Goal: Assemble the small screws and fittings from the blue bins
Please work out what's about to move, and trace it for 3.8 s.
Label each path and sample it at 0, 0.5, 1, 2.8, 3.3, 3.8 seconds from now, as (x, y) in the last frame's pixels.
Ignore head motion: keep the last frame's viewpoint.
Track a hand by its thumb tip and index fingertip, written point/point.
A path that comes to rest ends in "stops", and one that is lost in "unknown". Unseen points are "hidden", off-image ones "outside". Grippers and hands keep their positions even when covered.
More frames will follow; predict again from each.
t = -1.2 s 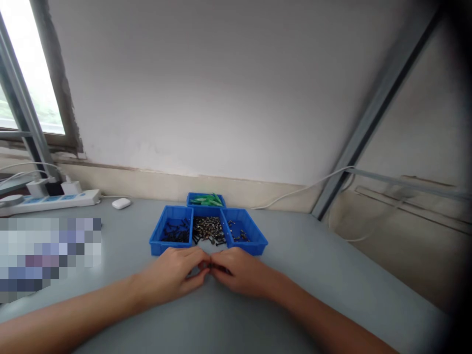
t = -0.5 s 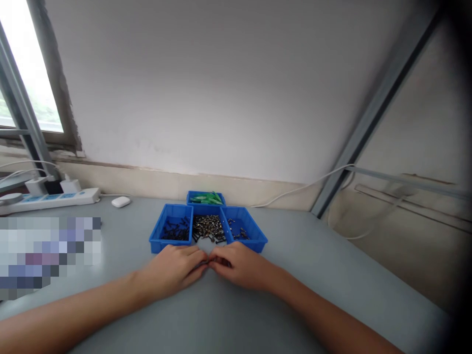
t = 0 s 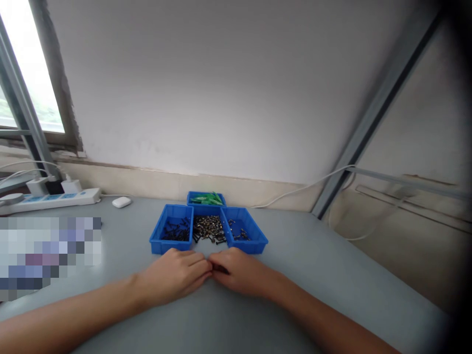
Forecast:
left hand: (209, 272)/(205, 275) (201, 268)/(197, 272) (203, 264)/(197, 268) (160, 204)/(153, 209) unknown
right hand: (213, 273)/(215, 277) (211, 270)/(210, 270) stops

